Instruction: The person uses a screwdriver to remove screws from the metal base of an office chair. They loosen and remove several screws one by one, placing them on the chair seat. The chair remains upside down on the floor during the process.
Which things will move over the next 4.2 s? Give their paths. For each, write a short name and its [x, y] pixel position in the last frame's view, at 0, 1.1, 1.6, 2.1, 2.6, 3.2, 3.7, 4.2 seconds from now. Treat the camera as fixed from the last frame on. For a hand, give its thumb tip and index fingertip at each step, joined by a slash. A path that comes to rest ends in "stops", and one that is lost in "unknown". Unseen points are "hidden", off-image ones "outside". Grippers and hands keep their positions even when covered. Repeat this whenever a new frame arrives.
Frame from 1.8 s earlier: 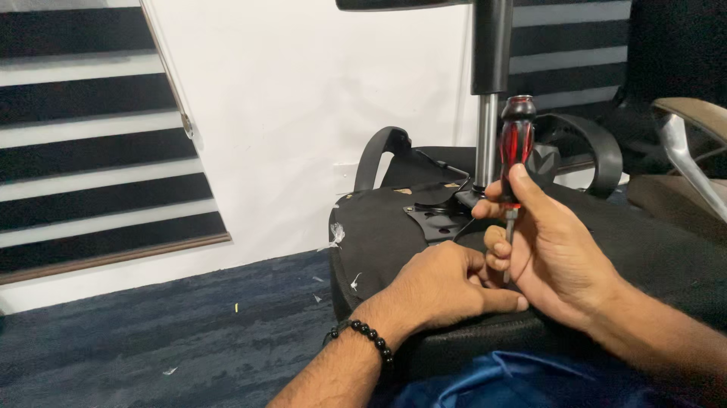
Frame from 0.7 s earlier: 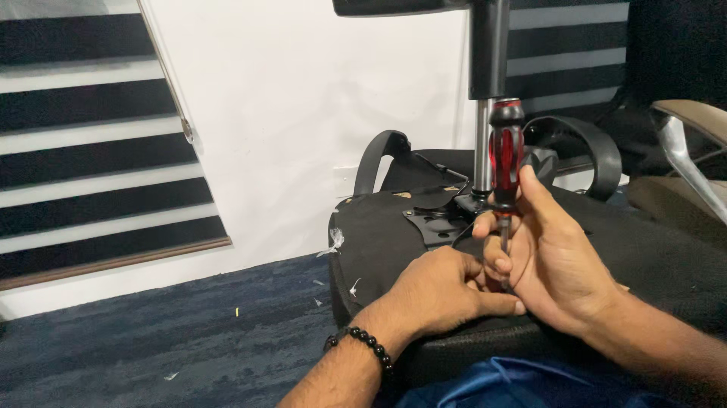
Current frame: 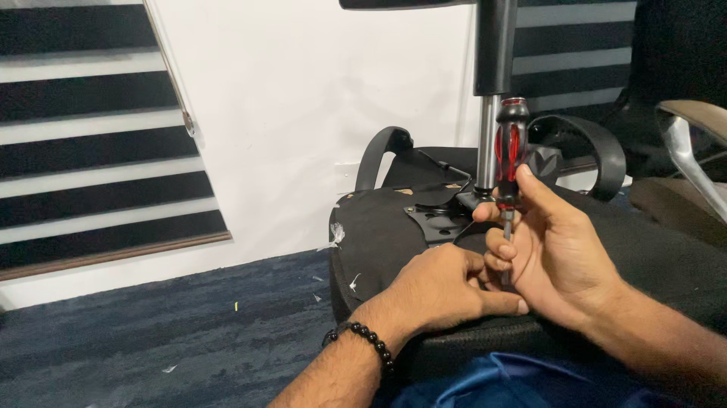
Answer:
left hand: [522, 314]/[482, 303] [519, 313]/[497, 303] [519, 309]/[484, 299] [515, 309]/[487, 305] [521, 314]/[484, 301] [507, 308]/[503, 303] [511, 311]/[493, 305] [523, 313]/[491, 309]
right hand: [528, 172]/[495, 193] [525, 171]/[482, 190] [514, 175]/[477, 189] [532, 171]/[481, 194] [534, 168]/[497, 198] [549, 170]/[487, 200] [541, 163]/[496, 188] [541, 158]/[486, 189]

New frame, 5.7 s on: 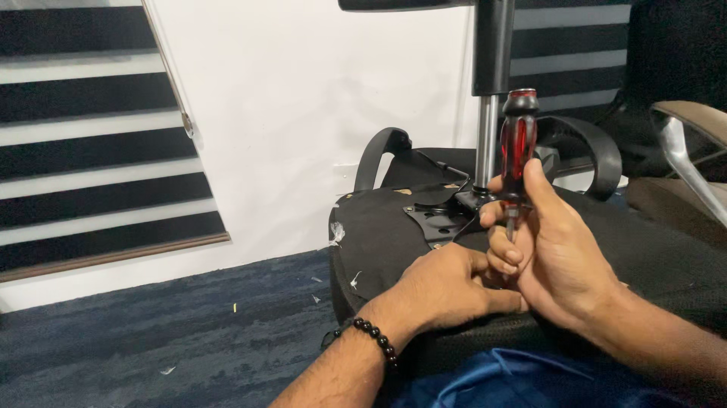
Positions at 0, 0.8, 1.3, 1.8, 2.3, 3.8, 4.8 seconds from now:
red and black screwdriver: [515, 185] [531, 186] [516, 187] [518, 186] [501, 186] [521, 181] [527, 186]
left hand: [517, 311]/[495, 294] [523, 314]/[485, 304] [517, 311]/[483, 307] [515, 310]/[502, 304] [515, 307]/[478, 304] [515, 310]/[489, 304] [517, 315]/[483, 307]
right hand: [541, 168]/[494, 192] [523, 169]/[496, 192] [538, 170]/[495, 194] [553, 171]/[505, 203] [532, 172]/[493, 197] [527, 164]/[505, 190] [549, 159]/[503, 186]

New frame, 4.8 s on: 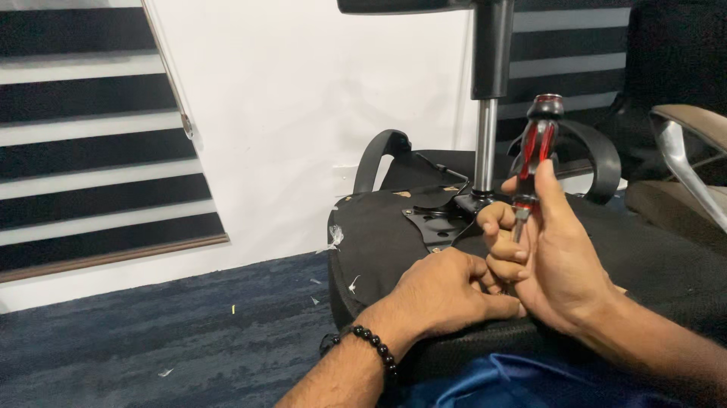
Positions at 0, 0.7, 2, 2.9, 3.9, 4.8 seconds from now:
red and black screwdriver: [527, 188] [511, 184] [506, 189] [508, 187] [517, 182] [526, 185]
left hand: [517, 316]/[483, 309] [519, 312]/[476, 310] [521, 315]/[491, 296] [521, 317]/[482, 303] [519, 316]/[486, 306] [512, 311]/[491, 305]
right hand: [549, 161]/[503, 188] [540, 170]/[496, 190] [522, 176]/[496, 196] [533, 179]/[487, 197] [548, 172]/[500, 200] [541, 164]/[506, 189]

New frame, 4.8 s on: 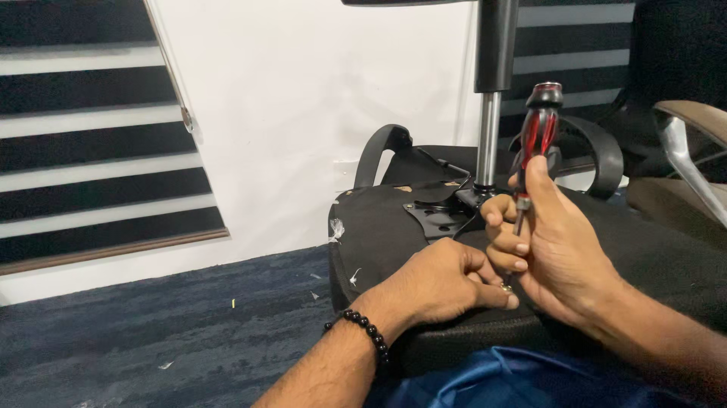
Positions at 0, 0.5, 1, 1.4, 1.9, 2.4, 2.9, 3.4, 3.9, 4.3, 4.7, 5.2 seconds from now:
red and black screwdriver: [528, 180] [523, 180] [520, 181] [519, 180] [511, 181] [510, 182] [523, 180] [525, 176] [516, 183] [517, 181] [509, 181] [529, 176]
left hand: [514, 306]/[493, 300] [513, 306]/[504, 302] [517, 312]/[483, 302] [499, 305]/[495, 302] [508, 306]/[483, 299] [509, 306]/[506, 303] [517, 308]/[483, 302] [524, 306]/[488, 297] [521, 308]/[486, 302] [518, 309]/[484, 302] [508, 311]/[497, 307] [519, 308]/[481, 307]
right hand: [543, 159]/[508, 184] [547, 160]/[507, 191] [532, 168]/[498, 189] [548, 162]/[491, 185] [524, 176]/[500, 190] [521, 176]/[501, 192] [518, 166]/[482, 186] [537, 171]/[518, 178] [527, 179]/[512, 183] [531, 176]/[511, 182] [532, 176]/[487, 178] [550, 168]/[512, 173]

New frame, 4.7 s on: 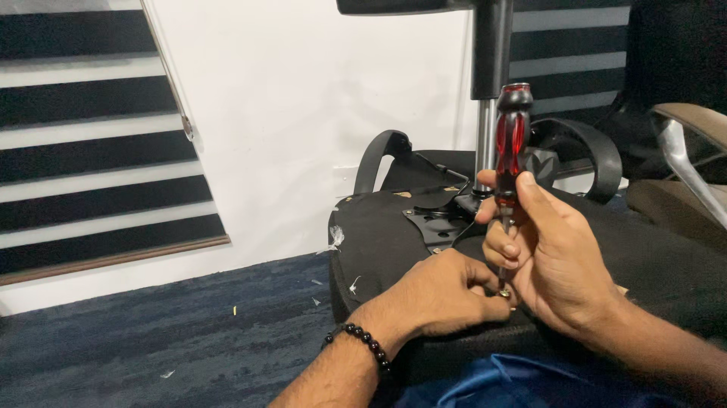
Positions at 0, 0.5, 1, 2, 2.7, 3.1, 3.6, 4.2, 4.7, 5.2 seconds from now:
red and black screwdriver: [508, 184] [528, 178] [530, 181] [513, 178] [513, 179] [507, 178] [509, 182] [502, 185] [508, 182] [507, 179]
left hand: [508, 312]/[497, 309] [519, 310]/[481, 308] [524, 306]/[486, 304] [512, 308]/[489, 308] [515, 305]/[488, 303] [503, 303]/[484, 305] [508, 307]/[494, 309] [513, 307]/[490, 300] [509, 307]/[494, 307] [512, 298]/[488, 300]
right hand: [531, 178]/[486, 181] [548, 171]/[511, 176] [552, 167]/[507, 167] [529, 172]/[482, 172] [529, 166]/[503, 190] [537, 167]/[486, 190] [538, 172]/[490, 203] [531, 175]/[481, 196] [533, 172]/[485, 194] [537, 174]/[488, 194]

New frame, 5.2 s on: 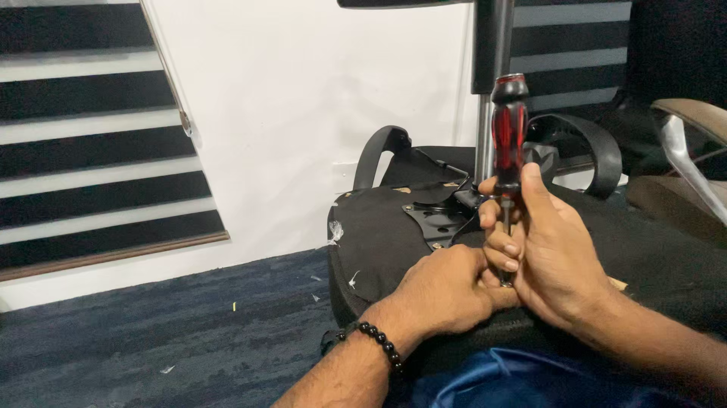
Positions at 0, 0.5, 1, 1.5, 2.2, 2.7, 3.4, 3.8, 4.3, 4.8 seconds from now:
red and black screwdriver: [508, 176] [515, 179] [537, 179] [521, 190] [506, 189] [510, 192] [557, 185] [592, 160] [618, 186] [633, 189]
brass-colored screw: [505, 284] [505, 288] [497, 260] hidden hidden hidden hidden hidden hidden [503, 279]
left hand: [513, 295]/[489, 297] [511, 307]/[490, 300] [518, 279]/[481, 285] [515, 286]/[482, 282] [513, 282]/[478, 268] [501, 276]/[470, 277] [525, 290]/[520, 291] [525, 296]/[520, 290] [624, 320]/[602, 292] [621, 288]/[607, 289]
right hand: [537, 170]/[488, 191] [526, 174]/[507, 189] [551, 167]/[528, 181] [522, 182]/[513, 195] [505, 194]/[493, 195] [525, 185]/[495, 196] [562, 158]/[543, 164] [602, 110]/[563, 142] [655, 108]/[592, 158] [676, 114]/[606, 164]

